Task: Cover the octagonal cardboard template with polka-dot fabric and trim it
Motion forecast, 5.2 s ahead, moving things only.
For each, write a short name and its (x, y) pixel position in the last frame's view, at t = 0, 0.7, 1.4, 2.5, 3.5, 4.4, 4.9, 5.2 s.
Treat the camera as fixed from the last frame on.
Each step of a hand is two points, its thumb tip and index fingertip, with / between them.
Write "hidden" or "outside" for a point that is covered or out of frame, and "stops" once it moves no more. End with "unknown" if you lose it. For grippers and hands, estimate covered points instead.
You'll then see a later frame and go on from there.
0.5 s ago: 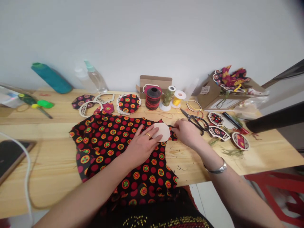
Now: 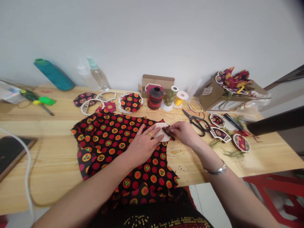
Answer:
black polka-dot fabric: (125, 153) (126, 153) (124, 153) (126, 152) (134, 157) (142, 165) (139, 162) (140, 162)
octagonal cardboard template: (161, 132) (161, 132) (161, 132) (161, 130) (163, 140) (171, 135) (169, 136) (170, 138)
left hand: (159, 142)/(164, 137) (159, 142)/(163, 138) (160, 142)/(164, 137) (156, 142)/(164, 137) (158, 110)/(157, 121) (160, 133)/(165, 126) (158, 127)/(163, 126) (165, 132)/(161, 134)
right hand: (172, 130)/(168, 133) (167, 129)/(170, 135) (164, 128)/(169, 132) (164, 126)/(171, 127) (169, 136)/(160, 133) (175, 133)/(170, 129) stops

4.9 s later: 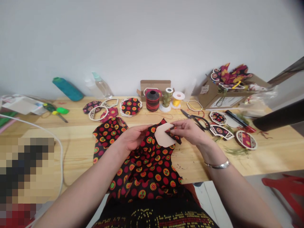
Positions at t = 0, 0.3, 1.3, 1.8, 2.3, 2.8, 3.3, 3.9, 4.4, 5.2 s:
black polka-dot fabric: (137, 160) (137, 159) (139, 161) (138, 161) (137, 161) (138, 160) (137, 159) (142, 156) (148, 153) (146, 161)
octagonal cardboard template: (165, 135) (165, 137) (161, 137) (161, 133) (160, 134) (158, 134) (156, 134) (154, 130) (155, 129) (157, 135)
black scissors: (196, 120) (196, 120) (196, 120) (196, 120) (196, 120) (196, 120) (195, 120) (200, 144) (193, 152) (191, 154)
left hand: (155, 128)/(160, 126) (160, 132)/(157, 133) (165, 135)/(166, 133) (165, 132)/(166, 130) (164, 132)/(164, 130) (162, 132)/(161, 130) (160, 133)/(158, 130) (157, 130)/(156, 126) (158, 128)/(156, 123) (159, 135)/(159, 129)
right hand: (170, 132)/(165, 129) (169, 133)/(163, 129) (164, 134)/(162, 130) (164, 130)/(161, 125) (163, 130)/(162, 124) (183, 121)/(181, 118) (200, 123)/(198, 121) (207, 140)/(186, 150) (203, 151)/(180, 165) (197, 153)/(181, 165)

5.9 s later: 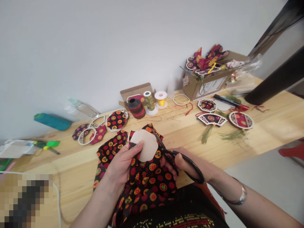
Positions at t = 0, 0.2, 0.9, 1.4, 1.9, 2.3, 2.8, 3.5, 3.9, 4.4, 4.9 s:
octagonal cardboard template: (144, 145) (144, 145) (142, 144) (143, 145) (143, 144) (143, 144) (144, 146) (145, 146) (144, 147) (145, 148) (146, 151)
black scissors: (176, 158) (176, 158) (174, 158) (173, 158) (173, 158) (173, 159) (170, 161) (170, 162) (170, 162) (172, 164) (174, 164)
left hand: (144, 145)/(145, 137) (144, 145)/(145, 137) (142, 143)/(142, 136) (143, 144)/(145, 137) (143, 144)/(144, 136) (143, 144)/(144, 137) (144, 145)/(145, 139) (145, 145)/(146, 140) (147, 145)/(149, 141) (147, 146)/(149, 143) (148, 148)/(149, 146)
right hand: (177, 157)/(170, 172) (178, 156)/(168, 170) (176, 161)/(164, 169) (174, 159)/(163, 169) (174, 161)/(166, 169) (174, 162)/(168, 170) (172, 162)/(169, 171) (170, 162)/(171, 172) (171, 164)/(175, 173) (175, 164)/(174, 174) (181, 167)/(173, 175)

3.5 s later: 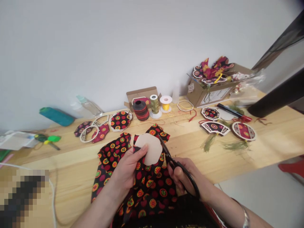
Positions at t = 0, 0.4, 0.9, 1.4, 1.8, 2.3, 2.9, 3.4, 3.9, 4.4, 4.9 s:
black polka-dot fabric: (138, 179) (136, 178) (134, 181) (135, 181) (136, 182) (135, 184) (134, 184) (133, 187) (132, 188) (130, 190) (130, 191)
octagonal cardboard template: (148, 149) (148, 149) (149, 151) (150, 154) (152, 154) (153, 156) (154, 158) (155, 162) (154, 162) (154, 166) (155, 168)
black scissors: (177, 167) (178, 167) (180, 168) (182, 170) (184, 170) (186, 173) (186, 175) (186, 176) (187, 174) (191, 174) (193, 176)
left hand: (149, 148)/(150, 142) (152, 148)/(153, 144) (152, 149)/(153, 146) (153, 151)/(153, 149) (154, 152)/(156, 149) (154, 154)/(156, 150) (155, 156)/(157, 154) (156, 162)/(159, 159) (154, 162)/(156, 160) (154, 167)/(156, 167) (155, 171)/(157, 171)
right hand: (176, 168)/(174, 178) (177, 170)/(178, 179) (181, 170)/(177, 180) (187, 173)/(175, 181) (189, 174)/(184, 183) (188, 178)/(187, 183) (191, 178)/(185, 186) (189, 181)/(185, 186) (187, 185)/(194, 183) (190, 187)/(197, 184) (189, 199)/(198, 184)

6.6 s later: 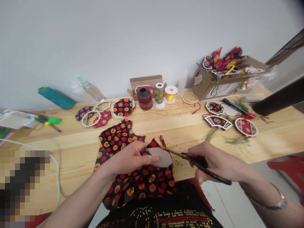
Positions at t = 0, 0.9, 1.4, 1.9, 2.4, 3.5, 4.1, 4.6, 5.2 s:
octagonal cardboard template: (160, 157) (160, 158) (162, 159) (163, 159) (164, 159) (161, 158) (163, 161) stops
black scissors: (196, 163) (195, 162) (193, 161) (191, 160) (192, 160) (190, 160) (191, 160) (193, 159) (196, 159)
left hand: (159, 160)/(163, 160) (160, 161)/(163, 162) (161, 162)/(163, 162) (163, 161)/(165, 161) (164, 161)/(166, 162) (162, 160)/(166, 158) (163, 163)/(166, 163) (162, 164)/(160, 167) (162, 165)/(161, 168)
right hand: (190, 181)/(201, 169) (187, 178)/(198, 171) (188, 182)/(195, 170) (186, 170)/(197, 170) (187, 170)/(199, 170) (188, 175)/(194, 166) (187, 176)/(199, 164) (195, 170)/(202, 169) (192, 176)/(206, 162)

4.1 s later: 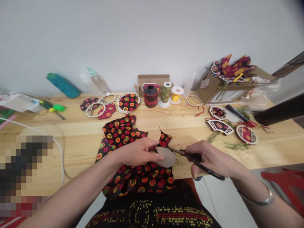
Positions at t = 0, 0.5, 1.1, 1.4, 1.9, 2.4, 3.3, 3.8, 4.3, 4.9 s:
octagonal cardboard template: (165, 157) (164, 158) (164, 159) (164, 159) (164, 159) (164, 160) (159, 154) (160, 149) stops
black scissors: (193, 159) (195, 158) (198, 158) (195, 158) (194, 158) (195, 157) (197, 136) (181, 126) (184, 123) (184, 123)
left hand: (166, 159)/(168, 159) (164, 160)/(162, 163) (164, 161)/(162, 164) (164, 162)/(165, 164) unknown
right hand: (187, 174)/(199, 164) (195, 169)/(203, 169) (192, 174)/(206, 163) (189, 174)/(205, 163) (188, 167)/(204, 163) (190, 168)/(204, 159) (193, 140)/(199, 136) (179, 130)/(176, 126) (160, 149)/(154, 143) (161, 147)/(156, 146)

